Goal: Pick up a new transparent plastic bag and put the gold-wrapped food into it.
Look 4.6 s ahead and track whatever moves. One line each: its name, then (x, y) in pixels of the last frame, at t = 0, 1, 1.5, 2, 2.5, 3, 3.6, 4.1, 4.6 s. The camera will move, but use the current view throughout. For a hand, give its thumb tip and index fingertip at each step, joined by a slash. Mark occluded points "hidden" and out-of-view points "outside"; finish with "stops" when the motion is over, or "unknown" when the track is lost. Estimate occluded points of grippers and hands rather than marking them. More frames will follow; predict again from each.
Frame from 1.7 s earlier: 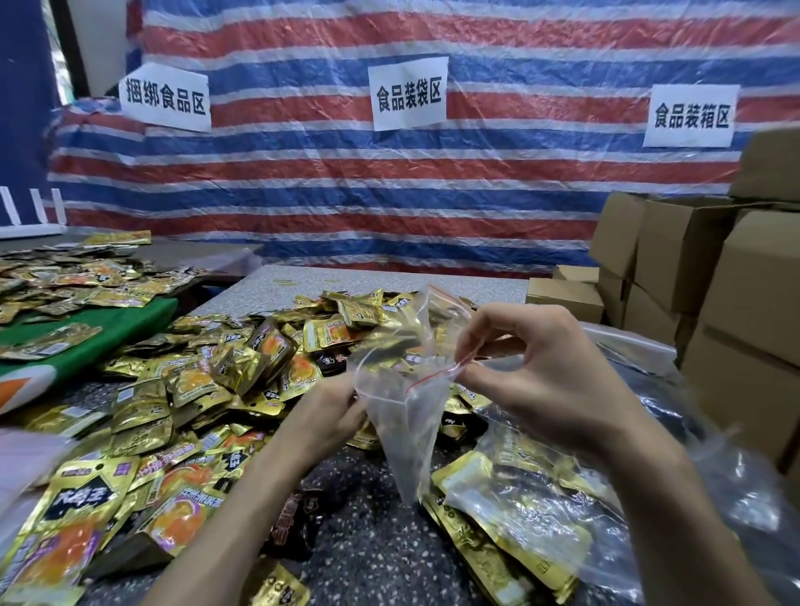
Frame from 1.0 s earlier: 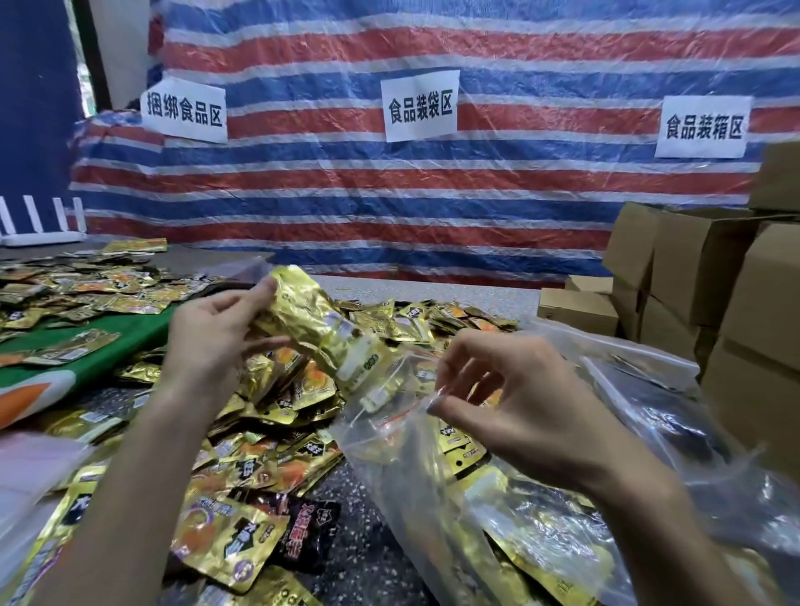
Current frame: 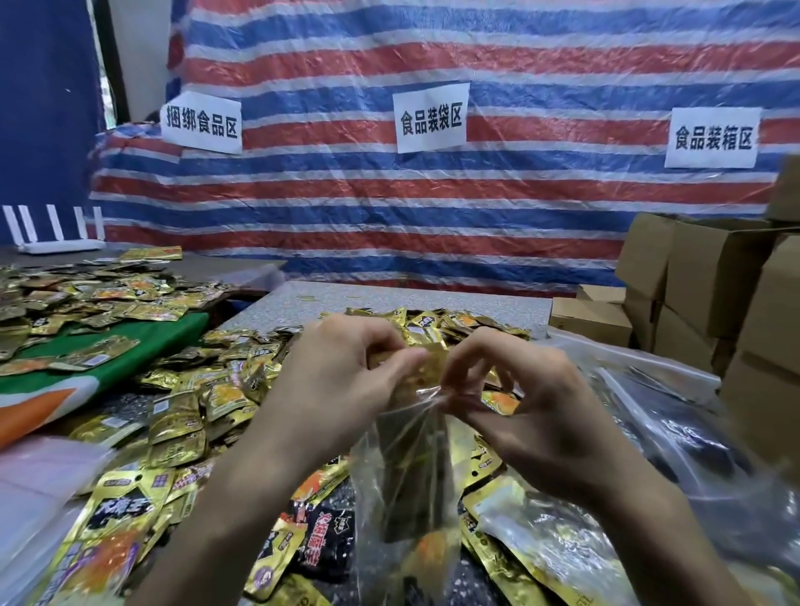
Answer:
transparent zip bag: (410, 494) (402, 464) (394, 472) (418, 487) (418, 499) (408, 529) (403, 530) (405, 503) (392, 495)
bundle of gold food packets: (419, 568) (407, 540) (381, 564) (420, 566) (412, 578) (405, 589) (400, 589) (392, 572) (378, 564)
bundle of gold food packets: (412, 444) (438, 454) (441, 492) (443, 489) (450, 497) (441, 564) (449, 562) (434, 533) (420, 516)
left hand: (427, 348)/(413, 372) (331, 379)/(354, 367) (341, 382)/(354, 351) (356, 393)/(350, 395) (360, 395)/(348, 397) (398, 430)/(391, 428) (407, 431)/(402, 445) (380, 395)/(388, 402) (343, 379)/(354, 375)
right hand: (438, 402)/(446, 387) (492, 402)/(485, 395) (495, 401)/(489, 385) (521, 422)/(505, 395) (523, 418)/(522, 385) (392, 437)/(397, 402) (402, 443)/(404, 432) (435, 422)/(439, 432) (465, 429)/(466, 436)

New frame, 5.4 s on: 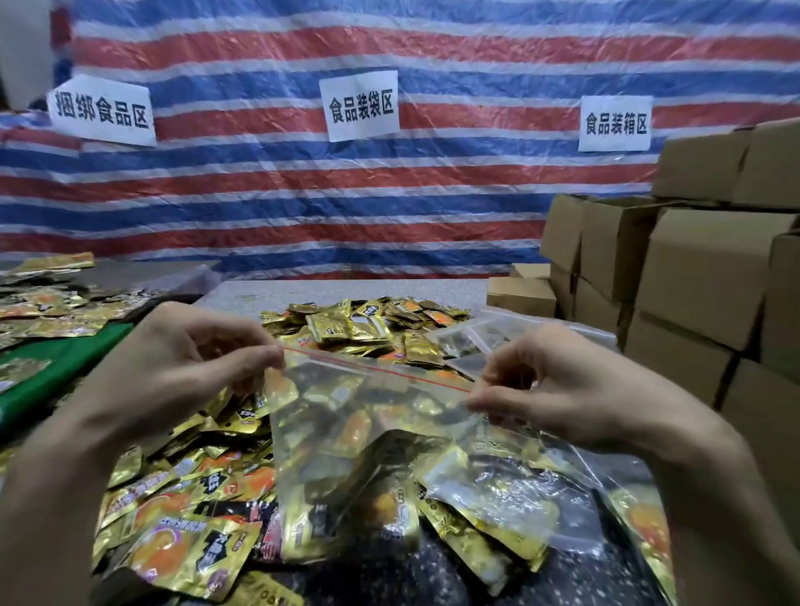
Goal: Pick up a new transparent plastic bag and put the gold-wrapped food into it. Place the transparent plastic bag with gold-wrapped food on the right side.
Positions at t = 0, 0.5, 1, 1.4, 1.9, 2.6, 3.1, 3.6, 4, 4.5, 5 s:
transparent zip bag: (362, 456) (636, 541) (631, 523) (621, 507) stops
bundle of gold food packets: (348, 519) outside outside (631, 602) stops
bundle of gold food packets: (381, 469) (646, 535) (625, 508) (624, 497) stops
transparent zip bag: hidden hidden hidden hidden hidden (58, 482) (284, 558) (279, 604) (320, 598) (320, 561) (325, 540)
left hand: (282, 357)/(288, 366) (507, 385)/(506, 410) (547, 414)/(546, 406) (450, 423)/(448, 414) outside (75, 473)/(53, 497) (389, 601)/outside (354, 526)/(339, 581) (330, 484)/(338, 510) (284, 407)/(300, 425) (321, 396)/(334, 375)
right hand: (455, 400)/(475, 421) (717, 395)/(731, 413) (616, 427)/(621, 397) (502, 419)/(505, 416) (341, 478)/(337, 469) (373, 490)/(363, 480) (349, 557)/(352, 549) (339, 568)/(343, 559) (346, 555)/(324, 501) (414, 486)/(403, 490) (395, 504)/(390, 516)

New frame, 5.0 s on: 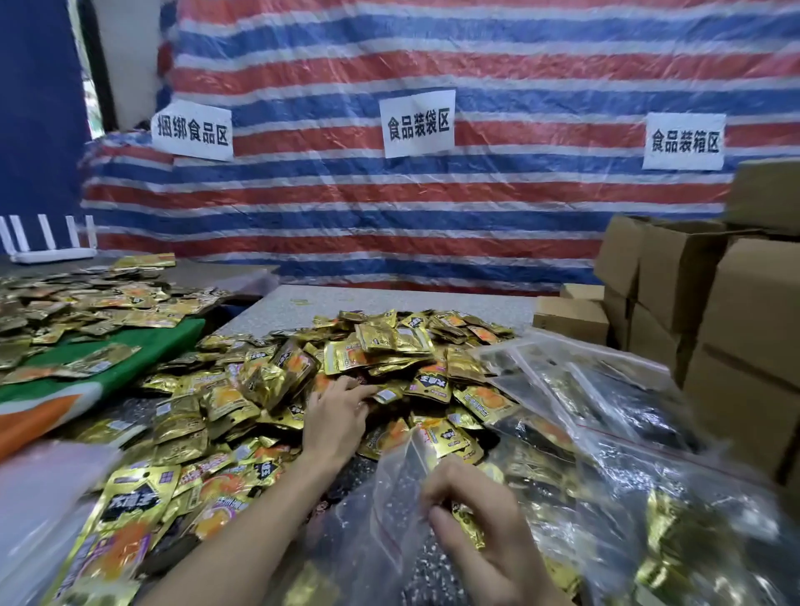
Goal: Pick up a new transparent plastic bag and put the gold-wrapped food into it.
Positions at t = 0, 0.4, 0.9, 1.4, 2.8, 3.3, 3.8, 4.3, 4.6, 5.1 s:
transparent zip bag: (362, 531) (361, 556) (337, 549) (354, 550) (418, 559) (403, 572) (385, 566) (376, 571) (358, 557) (361, 566)
bundle of gold food packets: hidden (333, 382) (354, 456) (339, 558) (417, 605) (405, 604) outside outside outside outside
bundle of gold food packets: hidden hidden hidden hidden (357, 439) (332, 419) (349, 485) (382, 536) (370, 566) (380, 592)
left hand: (363, 401)/(376, 382) (319, 344)/(322, 365) (351, 392)/(326, 433) (386, 481)/(377, 441) (354, 442)/(345, 461) (287, 352)/(299, 407) (379, 403)/(317, 467) (416, 441)/(351, 459) (432, 472)/(358, 451) (378, 555)/(332, 528)
right hand: (428, 508)/(423, 518) (420, 509)/(415, 512) (399, 522)/(394, 521) (418, 509)/(410, 506) (465, 495)/(456, 497) (435, 500)/(429, 502) (420, 503)/(417, 498) (420, 502)/(414, 491) (422, 498)/(414, 483) (412, 498)/(407, 479)

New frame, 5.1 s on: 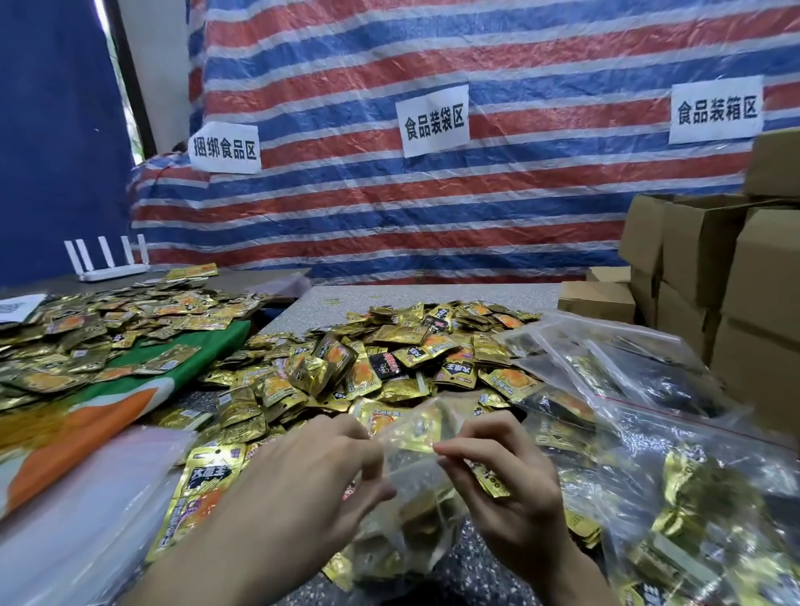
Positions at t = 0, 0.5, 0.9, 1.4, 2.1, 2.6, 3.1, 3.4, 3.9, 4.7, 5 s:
transparent zip bag: (406, 500) (351, 585) (346, 565) (381, 565) (394, 573) (389, 585) outside outside outside (434, 589) (450, 585)
bundle of gold food packets: (388, 550) outside (310, 600) outside outside outside outside outside outside outside outside
bundle of gold food packets: (422, 519) (370, 585) (380, 540) (459, 527) (441, 525) (447, 520) (454, 552) outside outside (486, 565) (483, 559)
left hand: (419, 485)/(381, 471) (349, 528)/(316, 538) (333, 495)/(333, 486) (322, 421)/(324, 419) (321, 443)/(327, 434) (336, 424)/(335, 431) (360, 429)/(359, 433) (370, 433)/(364, 438) (376, 434)/(387, 451) (357, 407)/(368, 410) (359, 400)/(369, 399)
right hand: (444, 451)/(439, 435) (454, 579)/(450, 542) (447, 560)/(447, 561) (483, 444)/(481, 406) (508, 423)/(489, 419) (506, 405)/(499, 416) (351, 431)/(360, 429) (361, 439)/(365, 436) (377, 442)/(390, 436) (476, 451)/(488, 461) (526, 464)/(537, 475)

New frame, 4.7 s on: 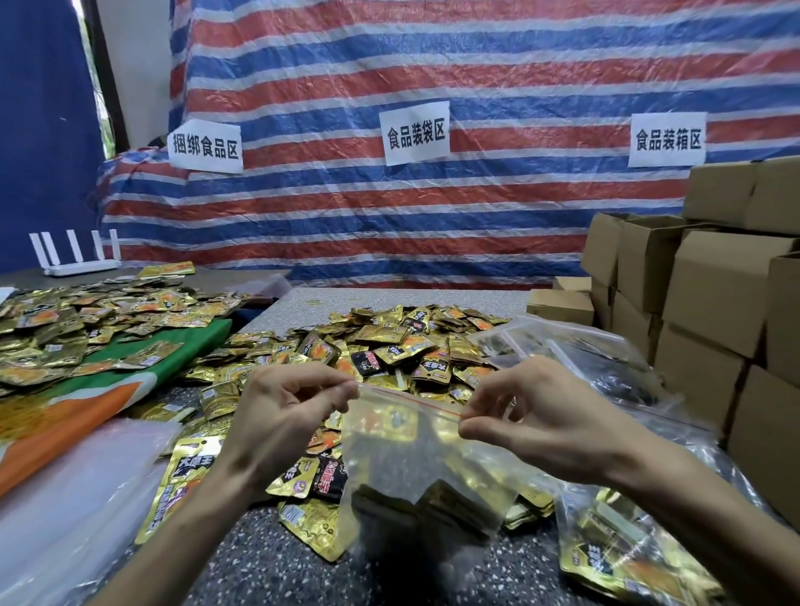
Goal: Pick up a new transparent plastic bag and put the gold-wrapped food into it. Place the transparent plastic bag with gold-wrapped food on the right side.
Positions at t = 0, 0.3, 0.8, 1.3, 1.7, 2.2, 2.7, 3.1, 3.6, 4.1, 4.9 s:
transparent zip bag: (422, 481) (429, 478) (492, 478) (682, 482) (674, 493) (691, 507) (616, 479) stops
bundle of gold food packets: (385, 519) (391, 511) (455, 513) (693, 530) (676, 517) (694, 557) (638, 516) stops
bundle of gold food packets: (456, 515) (458, 510) (526, 509) (746, 500) (727, 526) (717, 503) hidden hidden hidden hidden (672, 489)
transparent zip bag: hidden hidden hidden hidden hidden hidden hidden hidden (200, 432) (327, 492) (333, 513)
left hand: (350, 389)/(359, 392) (351, 383)/(360, 382) (390, 388)/(401, 393) (580, 380)/(589, 393) (586, 402)/(578, 394) (506, 417)/(513, 424) (196, 457)/(204, 442) (93, 517)/(67, 544) (204, 417)/(213, 421) (388, 533)/(407, 521) (378, 547)/(397, 526)
right hand: (450, 423)/(460, 433) (491, 434)/(499, 443) (580, 450)/(591, 466) (742, 378)/(747, 389) (643, 416)/(658, 382) (579, 411)/(590, 380) (384, 467)/(392, 467) (392, 486)/(399, 483) (395, 466)/(401, 469) (407, 462)/(404, 484) (402, 489)/(408, 495)

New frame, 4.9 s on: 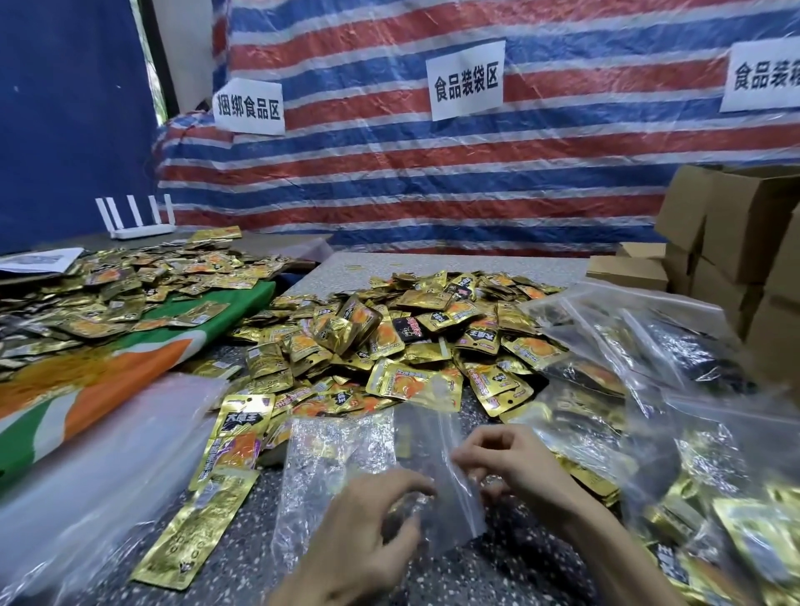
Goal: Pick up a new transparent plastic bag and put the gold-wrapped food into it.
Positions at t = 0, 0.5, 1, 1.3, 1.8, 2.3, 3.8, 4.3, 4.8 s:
transparent zip bag: (375, 481) (403, 468) (427, 428) (444, 463) (480, 456) (461, 461) (472, 443) (477, 439) (483, 434)
bundle of gold food packets: (415, 385) (415, 385) (415, 385) (415, 385) (401, 361) (383, 332) (453, 470) (465, 467) (476, 464)
left hand: (422, 521)/(443, 501) (407, 425)/(410, 465) (391, 385)/(409, 411) (417, 391)/(422, 374) (441, 402)/(434, 390) (389, 309)/(382, 320) (445, 331)/(450, 323) unknown
right hand: (447, 463)/(454, 470) (471, 432)/(484, 444) (476, 436)/(469, 444) (514, 415)/(515, 432) (514, 433)/(515, 450) (490, 442)/(493, 454) (514, 418)/(503, 416) unknown

